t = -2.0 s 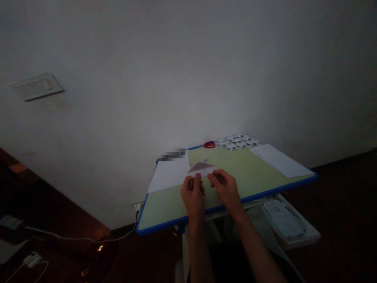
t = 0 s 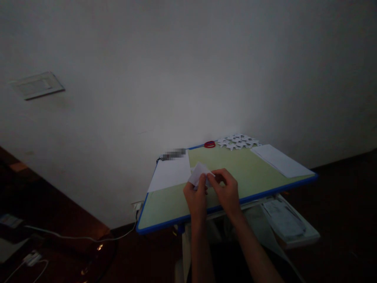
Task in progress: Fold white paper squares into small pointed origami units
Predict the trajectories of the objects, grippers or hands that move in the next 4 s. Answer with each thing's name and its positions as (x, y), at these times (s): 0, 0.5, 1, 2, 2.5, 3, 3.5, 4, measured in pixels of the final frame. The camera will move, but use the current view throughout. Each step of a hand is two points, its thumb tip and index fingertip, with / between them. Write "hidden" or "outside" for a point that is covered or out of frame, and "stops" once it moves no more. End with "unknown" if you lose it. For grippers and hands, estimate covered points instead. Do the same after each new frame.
white folded origami paper: (200, 172) (195, 174) (199, 175) (215, 174) (219, 169) (215, 170) (211, 171) (213, 172)
left hand: (205, 175)/(205, 182) (202, 175)/(203, 182) (207, 177)/(207, 183) (208, 176)/(209, 175) (216, 179)/(214, 171) (212, 177)/(210, 170) (206, 175)/(204, 170) (209, 176)/(207, 171)
right hand: (209, 174)/(210, 177) (207, 179)/(201, 173) (208, 181)/(207, 168) (219, 178)/(223, 164) (218, 174)/(224, 160) (217, 176)/(221, 164) (223, 181)/(220, 179) (223, 178)/(223, 182)

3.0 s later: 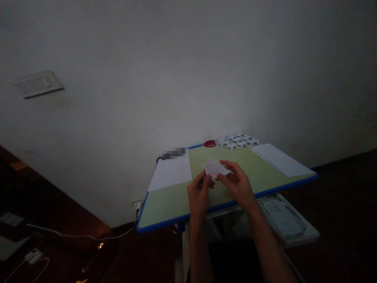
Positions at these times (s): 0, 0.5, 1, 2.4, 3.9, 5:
white folded origami paper: (216, 169) (212, 170) (214, 171) (209, 170) (205, 169) (206, 169)
left hand: (212, 176)/(210, 170) (206, 175)/(204, 169) (209, 175)/(208, 171) (205, 174)/(200, 172) (200, 174)/(196, 171) (200, 173)/(196, 170)
right hand: (218, 175)/(221, 163) (223, 180)/(220, 178) (223, 177)/(224, 181) (221, 177)/(219, 175) (215, 175)/(212, 182) (218, 175)/(217, 178)

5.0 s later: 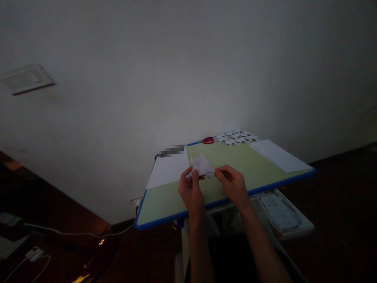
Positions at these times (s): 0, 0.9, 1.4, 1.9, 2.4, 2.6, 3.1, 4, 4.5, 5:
white folded origami paper: (203, 166) (202, 166) (205, 166) (202, 167) (209, 167) (211, 167) (210, 166) (206, 166) (209, 163) (208, 164)
left hand: (196, 170)/(193, 168) (196, 171)/(193, 168) (197, 171)/(195, 169) (195, 171)/(193, 169) (200, 171)/(199, 169) (202, 172)/(200, 168) (204, 172)/(201, 170) (201, 171)/(199, 169) (204, 171)/(204, 172) (207, 172)/(207, 174)
right hand: (215, 171)/(215, 175) (212, 171)/(212, 175) (205, 174)/(210, 177) (211, 171)/(211, 181) (206, 175)/(209, 176) (208, 173)/(210, 174) (206, 175)/(209, 174) (215, 169)/(208, 176) (211, 172)/(210, 171) (213, 168)/(213, 170)

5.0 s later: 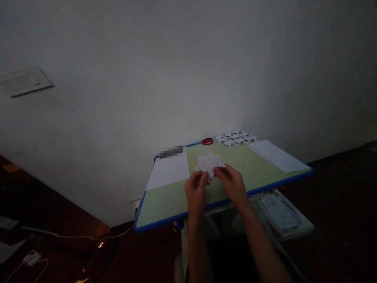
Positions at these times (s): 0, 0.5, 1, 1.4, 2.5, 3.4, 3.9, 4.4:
white folded origami paper: (209, 164) (206, 163) (204, 163) (210, 165) (214, 171) (210, 172) (210, 168) (205, 168)
left hand: (207, 172)/(207, 175) (205, 172)/(207, 176) (207, 173)/(206, 177) (211, 175)/(210, 180) (208, 175)/(207, 177) (210, 175)/(206, 172) (208, 174)/(195, 166) (200, 172)/(197, 173)
right hand: (213, 169)/(213, 171) (209, 174)/(210, 178) (210, 172)/(209, 177) (214, 170)/(215, 166) (213, 170)/(217, 166) (214, 171)/(212, 168) (214, 171)/(221, 154) (209, 173)/(214, 160)

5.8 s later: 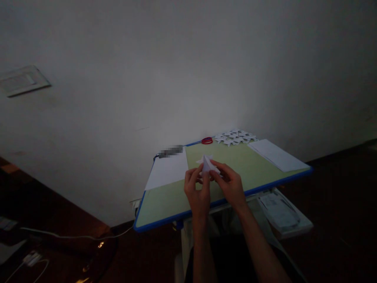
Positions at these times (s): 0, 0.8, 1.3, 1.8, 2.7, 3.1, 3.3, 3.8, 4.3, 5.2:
white folded origami paper: (207, 166) (205, 167) (205, 166) (206, 166) (206, 166) (206, 170) (205, 173) stops
left hand: (205, 173)/(205, 164) (206, 173)/(205, 174) (207, 174)/(205, 173) (209, 175)/(207, 171) (209, 176)/(205, 171) (201, 173)/(200, 169) (199, 173)/(198, 166) (198, 173)/(197, 167) (195, 172)/(193, 168) (200, 173)/(196, 167)
right hand: (211, 172)/(210, 162) (210, 174)/(208, 165) (211, 174)/(209, 163) (213, 173)/(210, 162) (210, 175)/(209, 162) (211, 176)/(209, 163) (211, 178)/(206, 165) (213, 178)/(206, 165) (210, 178)/(203, 173) (208, 180)/(205, 171)

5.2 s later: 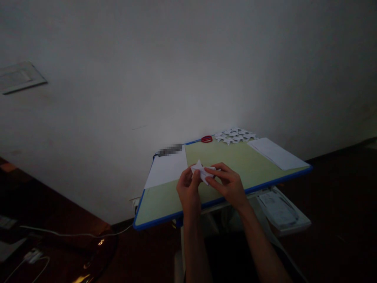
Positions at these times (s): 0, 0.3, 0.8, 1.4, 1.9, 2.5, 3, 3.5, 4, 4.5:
white folded origami paper: (202, 171) (202, 171) (202, 169) (202, 169) (202, 168) (206, 163) (205, 164) (204, 164) stops
left hand: (198, 171)/(194, 165) (199, 171)/(196, 167) (201, 171)/(198, 166) (202, 172)/(198, 167) (206, 174)/(199, 167) (209, 174)/(198, 163) (210, 175)/(197, 160) (206, 171)/(198, 162) stops
right hand: (207, 178)/(204, 169) (208, 178)/(205, 169) (209, 177)/(206, 168) (208, 177)/(205, 167) (209, 175)/(206, 166) (211, 171)/(209, 161) (211, 171)/(209, 162) stops

